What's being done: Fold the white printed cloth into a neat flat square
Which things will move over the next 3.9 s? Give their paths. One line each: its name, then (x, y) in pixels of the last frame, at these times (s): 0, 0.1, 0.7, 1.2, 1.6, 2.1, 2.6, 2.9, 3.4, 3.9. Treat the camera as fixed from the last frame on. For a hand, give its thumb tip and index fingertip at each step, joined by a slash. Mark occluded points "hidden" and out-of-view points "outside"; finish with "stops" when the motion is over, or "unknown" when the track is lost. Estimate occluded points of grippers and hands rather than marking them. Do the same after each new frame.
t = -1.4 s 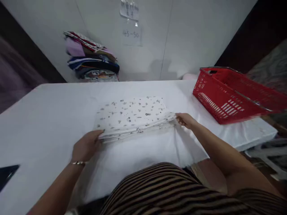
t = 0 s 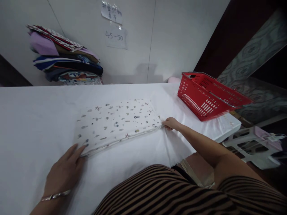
left hand: (83, 155)/(82, 147) (82, 155)/(82, 147) (81, 157)/(77, 149) (81, 157)/(78, 150) (81, 158)/(79, 150) (80, 164)/(80, 152) (96, 157)/(89, 146) (89, 155)/(89, 148) (85, 152)/(85, 148) (86, 158)/(86, 147)
right hand: (162, 124)/(165, 125) (162, 124)/(165, 125) (162, 123)/(165, 124) (162, 122)/(164, 121) (163, 116)/(164, 115) (162, 108)/(162, 107) (159, 102)/(160, 102) (160, 108)/(161, 107) (160, 119)/(162, 117) (160, 125)/(162, 125)

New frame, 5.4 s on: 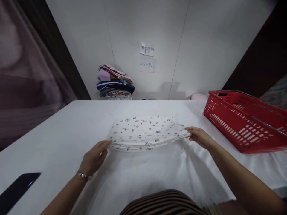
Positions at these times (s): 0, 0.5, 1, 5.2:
white printed cloth: (146, 131) (137, 136) (148, 143) (146, 150)
right hand: (188, 131)/(185, 129) (223, 112)/(214, 109) (174, 116)/(173, 116) (172, 123)/(172, 122)

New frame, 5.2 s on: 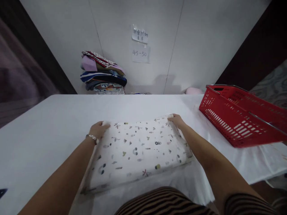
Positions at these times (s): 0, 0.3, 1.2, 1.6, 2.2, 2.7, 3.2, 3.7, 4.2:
white printed cloth: (141, 149) (140, 150) (141, 144) (135, 86) (140, 129) (140, 133) (140, 133) (138, 133) (139, 131)
right hand: (168, 120)/(168, 118) (168, 121)/(168, 118) (172, 115)/(172, 113) (188, 86)/(187, 82) (180, 135)/(175, 134) (179, 144)/(172, 140) (170, 145)/(165, 143) (180, 144)/(176, 141) (180, 136)/(179, 136)

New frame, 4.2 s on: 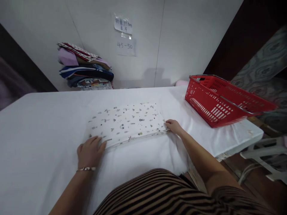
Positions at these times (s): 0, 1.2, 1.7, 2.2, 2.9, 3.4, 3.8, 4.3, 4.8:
left hand: (104, 142)/(102, 139) (165, 127)/(166, 129) (166, 128)/(167, 130) (165, 124)/(164, 125) (164, 123)/(163, 124) (165, 128)/(166, 128) (166, 129)/(166, 128) (163, 123)/(163, 124) (164, 126)/(164, 126)
right hand: (166, 124)/(165, 125) (169, 129)/(170, 131) (170, 128)/(170, 129) (171, 127)/(171, 129) (166, 131)/(167, 132) (169, 127)/(171, 129) (170, 126)/(171, 128) (167, 130)/(169, 132) (168, 129)/(170, 131)

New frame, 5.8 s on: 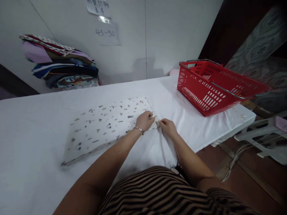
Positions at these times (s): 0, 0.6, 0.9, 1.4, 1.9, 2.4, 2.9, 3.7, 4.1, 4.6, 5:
left hand: (153, 118)/(152, 118) (155, 120)/(154, 120) (155, 122)/(155, 121) (156, 122)/(156, 120) (154, 119)/(153, 118) (156, 123)/(155, 122) (156, 125)/(158, 123) (125, 133)/(132, 129) (110, 138)/(118, 131) (102, 145)/(111, 135) (113, 149)/(117, 147)
right hand: (159, 122)/(160, 124) (158, 122)/(161, 123) (158, 121)/(161, 119) (162, 122)/(161, 116) (158, 125)/(159, 126) (159, 122)/(161, 122) (157, 117)/(158, 117) stops

